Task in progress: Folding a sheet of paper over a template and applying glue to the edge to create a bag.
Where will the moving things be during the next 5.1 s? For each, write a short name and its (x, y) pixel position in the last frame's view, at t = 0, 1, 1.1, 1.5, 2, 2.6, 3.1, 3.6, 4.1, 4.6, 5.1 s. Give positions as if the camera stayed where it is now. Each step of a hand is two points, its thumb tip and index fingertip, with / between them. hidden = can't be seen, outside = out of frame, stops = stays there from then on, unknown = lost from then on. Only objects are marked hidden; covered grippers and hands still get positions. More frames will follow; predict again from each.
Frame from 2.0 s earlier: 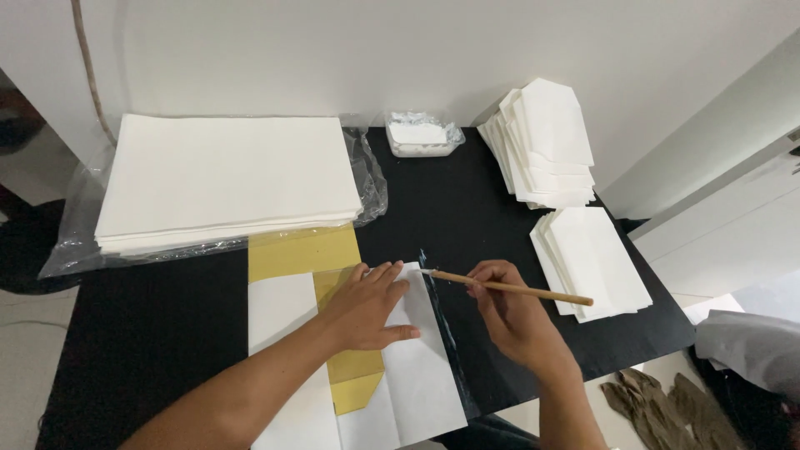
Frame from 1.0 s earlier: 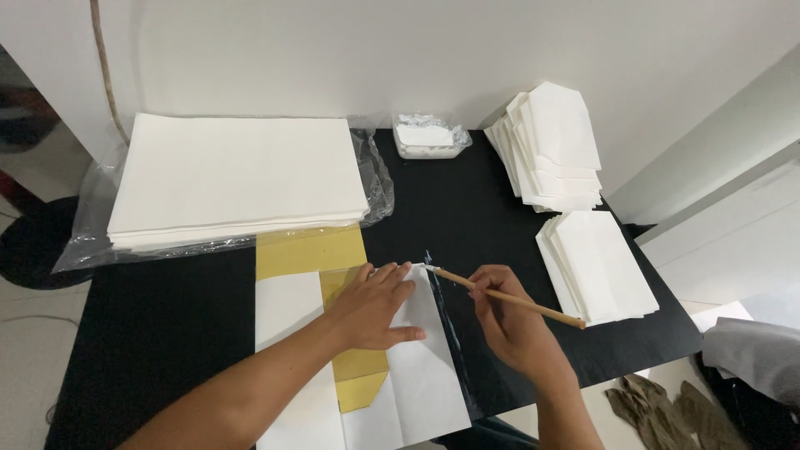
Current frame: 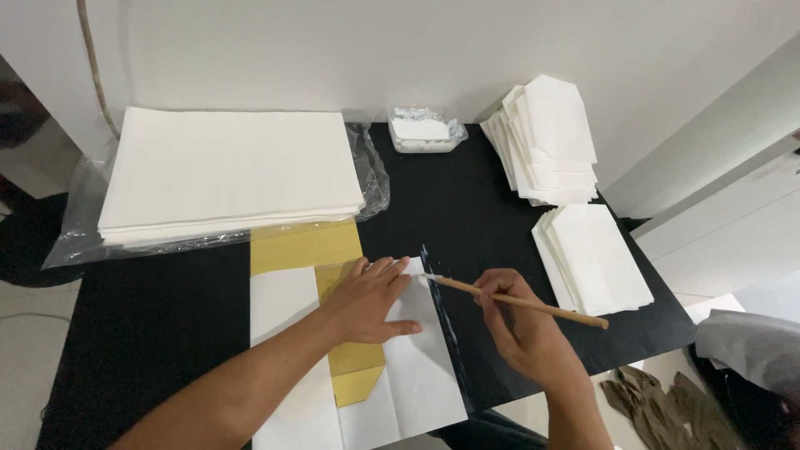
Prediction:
wooden glue brush: (514, 300) (525, 305) (529, 314) (534, 340) (578, 231) (493, 127) (485, 126) (483, 131) (534, 178) (581, 329) (556, 340)
left hand: (424, 327)/(413, 276) (423, 328)/(413, 280) (422, 326)/(412, 280) (422, 327)/(412, 278) (421, 328)/(413, 279) (406, 334)/(414, 288) (405, 330)/(411, 294) (406, 330)/(410, 293) (424, 332)/(414, 279) stops
right hand: (486, 302)/(481, 296) (486, 313)/(483, 303) (489, 315)/(485, 298) (500, 335)/(495, 329) (537, 229)/(533, 221) (486, 120)/(483, 123) (479, 118)/(477, 121) (478, 124)/(476, 126) (543, 167)/(530, 174) (549, 322)/(538, 315) (528, 333)/(515, 326)

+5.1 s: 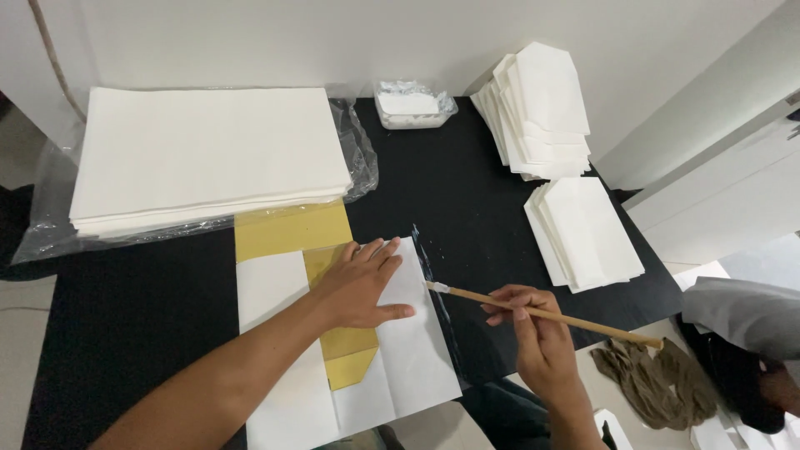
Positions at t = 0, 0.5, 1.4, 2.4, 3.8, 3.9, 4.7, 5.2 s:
wooden glue brush: (545, 314) (555, 321) (548, 322) (526, 314) (541, 314) (554, 308) (492, 90) (486, 105)
left hand: (415, 310)/(403, 258) (415, 310)/(403, 260) (415, 311)/(405, 260) (416, 312)/(405, 260) (415, 310)/(404, 259) (415, 312)/(405, 260) (388, 307)/(399, 270) (394, 300)/(399, 270)
right hand: (518, 308)/(505, 302) (521, 317)/(509, 311) (512, 315)/(500, 314) (500, 308)/(488, 306) (513, 314)/(499, 330) (524, 305)/(510, 313) (482, 85)/(477, 87) (477, 100)/(472, 99)

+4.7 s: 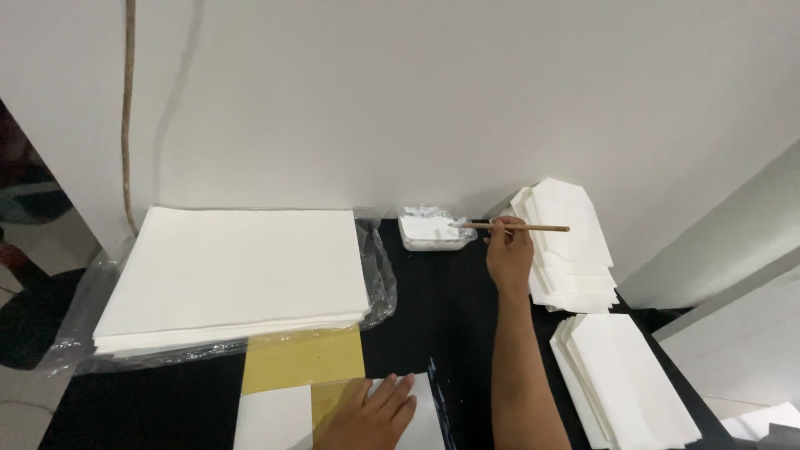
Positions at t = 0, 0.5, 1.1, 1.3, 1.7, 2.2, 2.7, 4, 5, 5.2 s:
wooden glue brush: (509, 226) (504, 237) (490, 233) (489, 234) (485, 234) (479, 233) (481, 233) outside outside outside
left hand: outside/(411, 407) (403, 443)/(412, 405) (409, 447)/(413, 406) (406, 446)/(413, 405) (414, 449)/(413, 408) outside/(416, 410) outside/(419, 403) stops
right hand: (499, 222)/(494, 223) (495, 232)/(490, 231) (481, 230)/(476, 229) (480, 229)/(475, 229) (476, 229)/(472, 230) (469, 229)/(466, 231) (472, 229)/(468, 230) outside outside outside

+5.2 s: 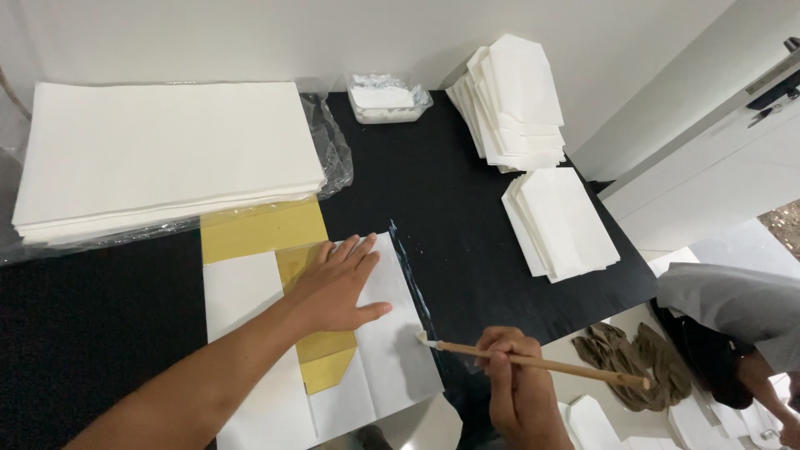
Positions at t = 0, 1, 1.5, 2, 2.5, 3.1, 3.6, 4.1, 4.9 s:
wooden glue brush: (535, 361) (551, 368) (531, 386) (565, 398) (550, 386) (544, 383) (563, 376) (549, 379) (555, 387)
right hand: (496, 351)/(488, 352) (511, 356)/(499, 345) (495, 372)/(487, 381) (517, 377)/(510, 395) (511, 375)/(498, 391) (503, 366)/(495, 381) (522, 359)/(505, 361) (512, 365)/(495, 368) (519, 375)/(502, 378)

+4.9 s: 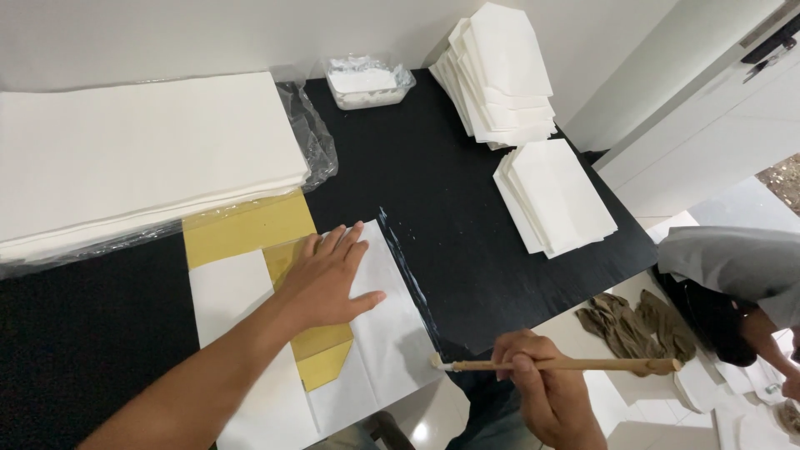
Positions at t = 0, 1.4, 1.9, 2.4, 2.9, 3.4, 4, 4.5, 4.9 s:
wooden glue brush: (556, 365) (562, 186) (422, 45) (407, 62) (426, 75) (527, 193) (590, 377) (596, 394) (588, 386)
left hand: (383, 294)/(368, 245) (384, 295)/(367, 244) (380, 293)/(367, 247) (365, 297)/(368, 260) (366, 302)/(369, 259) (382, 299)/(367, 248) stops
right hand: (519, 356)/(502, 360) (524, 186)/(510, 198) (414, 36)/(404, 45) (399, 55)/(391, 62) (427, 62)/(410, 70) (534, 184)/(517, 186) (543, 367)/(542, 363) (543, 378)/(540, 380) (527, 367)/(523, 368)

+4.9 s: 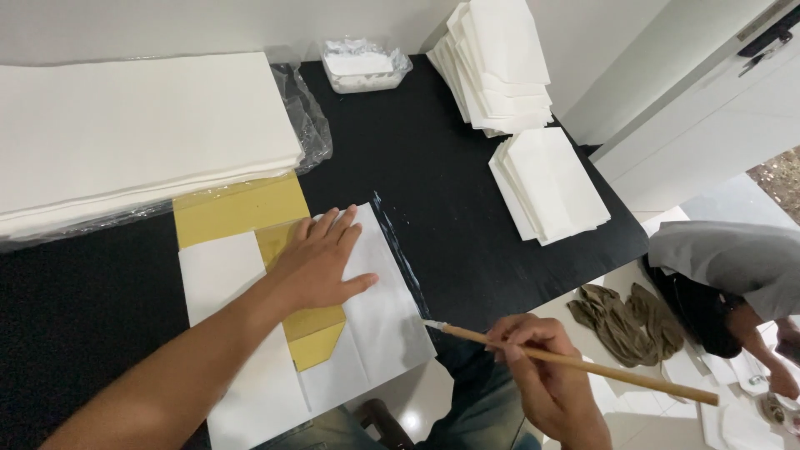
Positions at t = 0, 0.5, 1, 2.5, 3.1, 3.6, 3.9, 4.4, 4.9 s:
wooden glue brush: (571, 361) (563, 366) (556, 343) (524, 310) (549, 343) (564, 328) (531, 267) (492, 238) (477, 218)
right hand: (513, 344)/(509, 344) (507, 355)/(503, 358) (495, 332)/(493, 323) (477, 299)/(477, 293) (494, 333)/(487, 330) (513, 330)/(506, 329) (480, 280)/(475, 279) (451, 247)/(447, 247) (440, 228)/(436, 223)

